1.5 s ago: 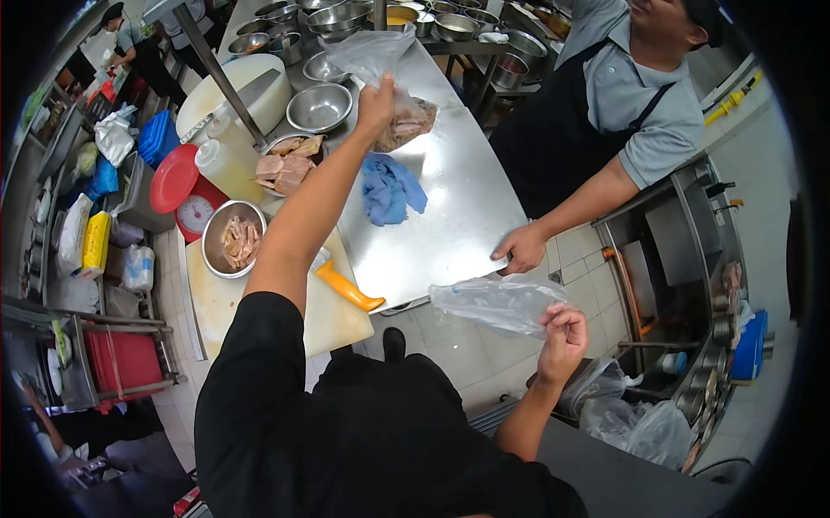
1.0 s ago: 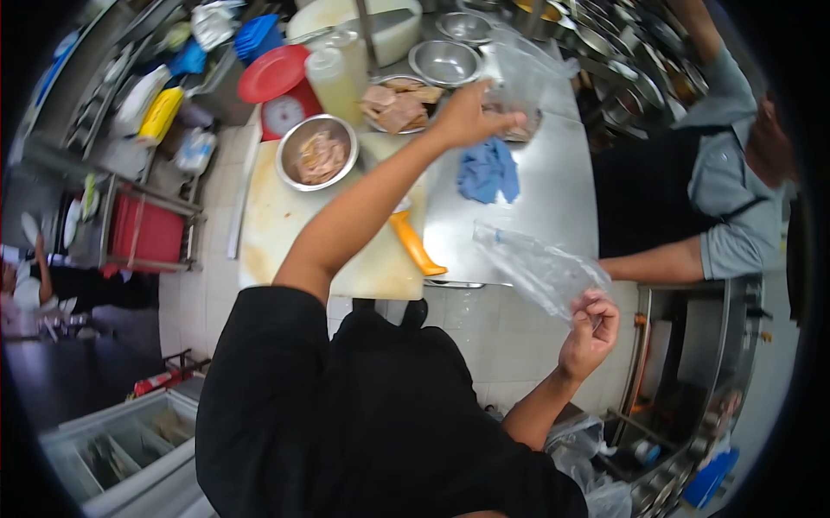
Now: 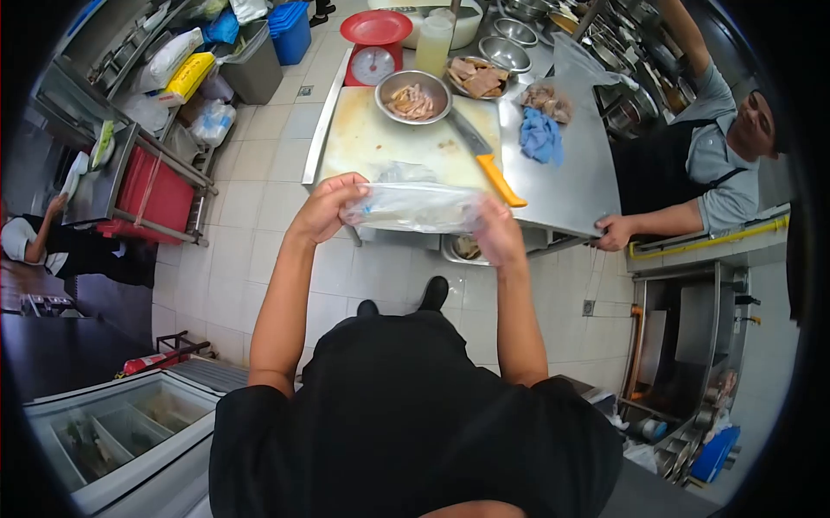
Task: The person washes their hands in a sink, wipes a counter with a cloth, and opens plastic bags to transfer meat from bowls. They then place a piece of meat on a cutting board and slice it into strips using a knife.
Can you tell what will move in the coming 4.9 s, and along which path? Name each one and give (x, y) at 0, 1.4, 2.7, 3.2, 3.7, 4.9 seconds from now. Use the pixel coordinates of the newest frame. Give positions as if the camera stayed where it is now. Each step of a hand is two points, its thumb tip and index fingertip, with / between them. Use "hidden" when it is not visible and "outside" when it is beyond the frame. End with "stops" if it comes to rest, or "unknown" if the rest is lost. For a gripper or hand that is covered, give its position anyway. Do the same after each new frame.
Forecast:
clear plastic bag: (415, 205) (357, 138) (375, 114) (394, 113) (407, 116) (578, 147)
stainless steel bowl: (414, 97) (395, 196) (413, 119) (417, 133) (424, 141) (580, 160)
bunch of pink meat strips: (412, 101) (390, 204) hidden hidden hidden hidden
left hand: (361, 187)/(368, 190) (325, 181)/(329, 155) (371, 163)/(373, 165) (419, 158)/(421, 144) (404, 145)/(386, 124) (573, 124)/(570, 128)
right hand: (471, 204)/(462, 201) (403, 166)/(397, 135) (421, 94)/(424, 73) (429, 124)/(438, 115) (452, 129)/(460, 124) (605, 170)/(612, 169)

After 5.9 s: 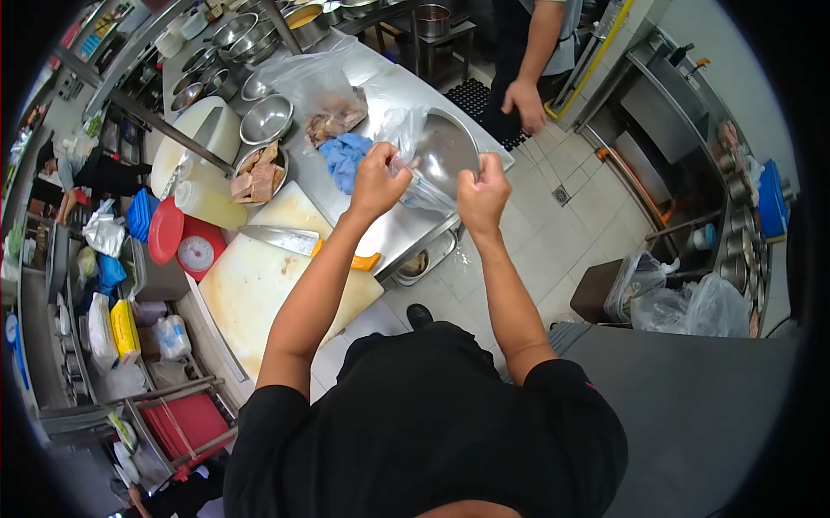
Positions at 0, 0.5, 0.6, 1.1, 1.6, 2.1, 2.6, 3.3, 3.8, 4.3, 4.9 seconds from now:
clear plastic bag: (410, 153) (427, 138) (431, 140) (399, 107) (360, 130) stops
stainless steel bowl: (441, 155) (440, 126) (440, 130) (470, 128) (380, 200) stops
large knife with orange handle: (311, 245) (311, 245) (311, 245) (311, 245) (311, 245) (297, 250) (349, 300) (378, 332) (387, 314) (371, 332) (358, 347)
rectangular slab of pink meat: hidden hidden hidden hidden hidden hidden hidden (262, 180) (221, 310) (276, 339) (273, 339)
left hand: (405, 165)/(395, 160) (415, 125)/(401, 127) (408, 115)/(395, 126) (345, 79)/(351, 91) (267, 138)/(271, 145) (208, 229)/(211, 225) (269, 176)/(269, 173) (264, 179)/(264, 168) (222, 319)/(211, 312) (273, 344)/(265, 337) (270, 346)/(264, 336)
right hand: (469, 169)/(472, 165) (476, 137)/(483, 140) (476, 137)/(486, 143) (512, 148)/(509, 146) (414, 203)/(416, 212) (320, 265)/(308, 246) (358, 319)/(368, 318) (382, 357)/(381, 351) (386, 329)/(383, 321) (374, 335)/(370, 331) (356, 350)/(359, 348)

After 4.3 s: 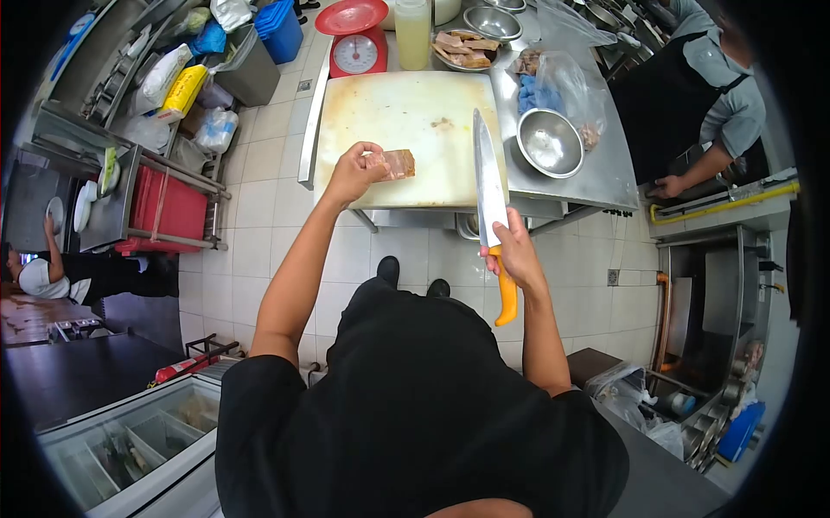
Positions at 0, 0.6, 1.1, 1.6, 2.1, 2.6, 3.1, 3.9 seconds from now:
large knife with orange handle: (493, 223) (473, 226) (466, 215) (478, 219) (478, 216) (466, 208) (463, 211) (445, 206)
rectangular slab of pink meat: (393, 164) (387, 164) (403, 163) (400, 163) (400, 163) (407, 161) stops
left hand: (388, 166)/(382, 156) (377, 167)/(379, 155) (404, 176)/(408, 161) (376, 135)/(379, 133) (267, 209)/(274, 190) (411, 174)/(411, 148) (410, 158)/(413, 154) (408, 158)/(411, 153)
right hand: (497, 225)/(491, 221) (473, 226)/(471, 228) (468, 218)/(469, 222) (477, 217)/(475, 217) (475, 218)/(474, 218) (471, 216)/(478, 213) (475, 223)/(477, 220) (452, 221)/(456, 216)

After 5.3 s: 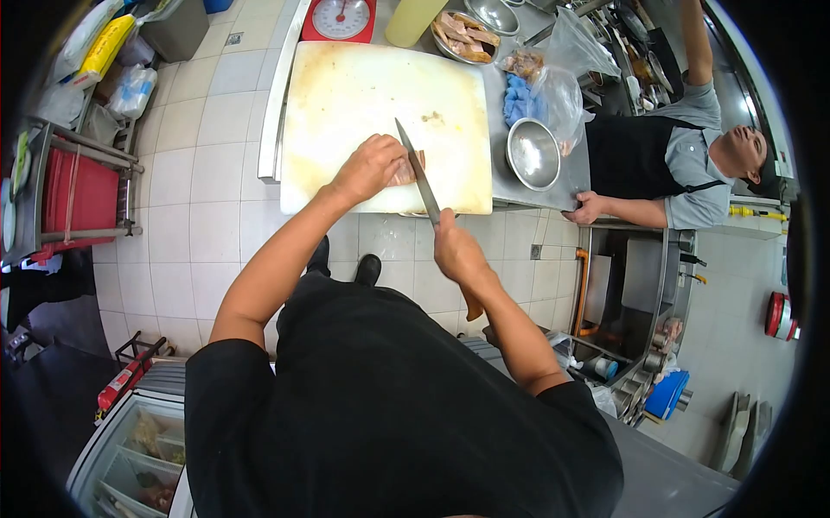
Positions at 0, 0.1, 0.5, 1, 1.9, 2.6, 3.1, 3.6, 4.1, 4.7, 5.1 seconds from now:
large knife with orange handle: (436, 218) (441, 218) (433, 216) (430, 214) (428, 212) (429, 224) (418, 216) (417, 213) (419, 216) (406, 224) (419, 229)
left hand: (398, 163)/(404, 156) (398, 163)/(402, 157) (395, 164)/(400, 158) (395, 163)/(399, 157) (390, 164)/(395, 158) (386, 165)/(392, 158) (382, 166)/(388, 159) (379, 165)/(384, 158) (375, 164)/(380, 159) (370, 168)/(377, 162) (367, 169)/(377, 162)
right hand: (447, 233)/(447, 228) (454, 233)/(454, 229) (445, 232)/(445, 226) (437, 225)/(443, 223) (440, 227)/(441, 220) (440, 239)/(441, 230) (430, 233)/(431, 225) (430, 229)/(431, 223) (430, 228)/(431, 221) (421, 241)/(422, 232) (430, 243)/(434, 238)

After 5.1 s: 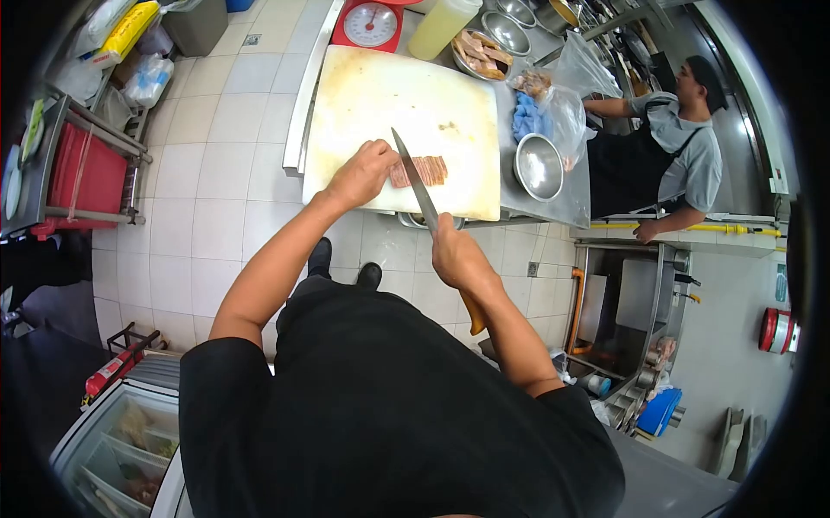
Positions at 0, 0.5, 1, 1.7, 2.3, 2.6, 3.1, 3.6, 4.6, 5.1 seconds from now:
large knife with orange handle: (434, 227) (425, 215) (423, 218) (423, 234) (412, 225) (430, 225) (459, 223) (466, 213) (463, 221) (458, 237)
rectangular slab of pink meat: (419, 172) (419, 173) (419, 173) (421, 174) (423, 174) (448, 167) stops
small piece of pale pink meat: hidden hidden hidden hidden hidden hidden hidden (472, 46) (394, 171) (398, 173)
left hand: (388, 168)/(398, 162) (388, 169)/(395, 163) (390, 168)/(394, 163) (387, 167)/(391, 165) (386, 170)/(390, 168) (378, 151)/(381, 146) (475, 70)/(482, 56) (476, 56)/(473, 50) (385, 170)/(400, 158) (395, 171)/(400, 165)
right hand: (445, 240)/(448, 236) (434, 228)/(438, 225) (433, 229)/(436, 226) (430, 245)/(434, 237) (423, 238)/(425, 233) (432, 234)/(439, 236) (461, 229)/(465, 229) (471, 220)/(469, 220) (468, 227)/(471, 224) (466, 248)/(471, 242)

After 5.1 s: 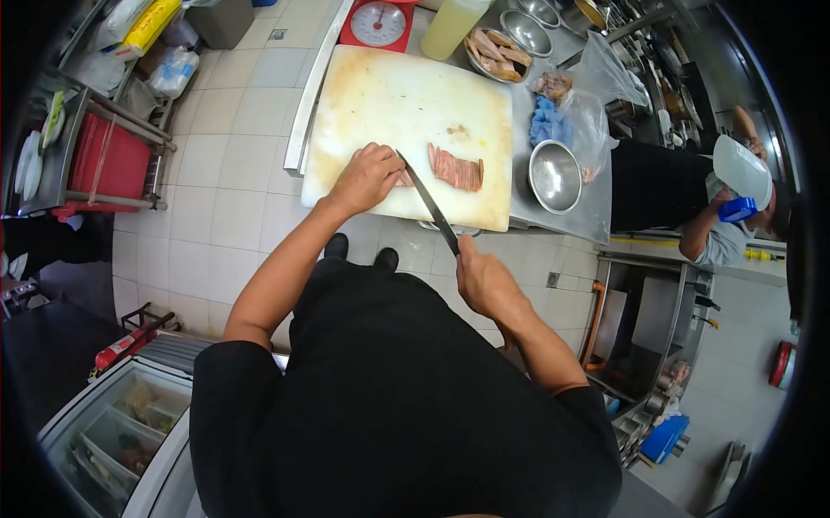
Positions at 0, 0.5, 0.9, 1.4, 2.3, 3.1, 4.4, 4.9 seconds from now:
large knife with orange handle: (455, 247) (448, 243) (445, 241) (443, 247) (465, 235) (465, 218) (463, 216) (460, 232)
small piece of pale pink meat: (402, 176) (404, 175) (401, 176) (402, 174) (442, 157) stops
piece of meat with golden skin: hidden hidden hidden hidden hidden (503, 50) (453, 88) (394, 172)
left hand: (395, 175)/(400, 169) (391, 175)/(396, 170) (388, 176)/(393, 171) (384, 178)/(389, 175) (484, 70)/(495, 47) (517, 48)/(495, 36) (464, 83)/(459, 72) (389, 177)/(390, 161)
right hand: (462, 260)/(468, 253) (457, 256)/(461, 252) (454, 253)/(457, 252) (450, 259)/(455, 257) (471, 248)/(473, 244) (476, 228)/(473, 226) (468, 227)/(471, 223) (465, 239)/(471, 240)

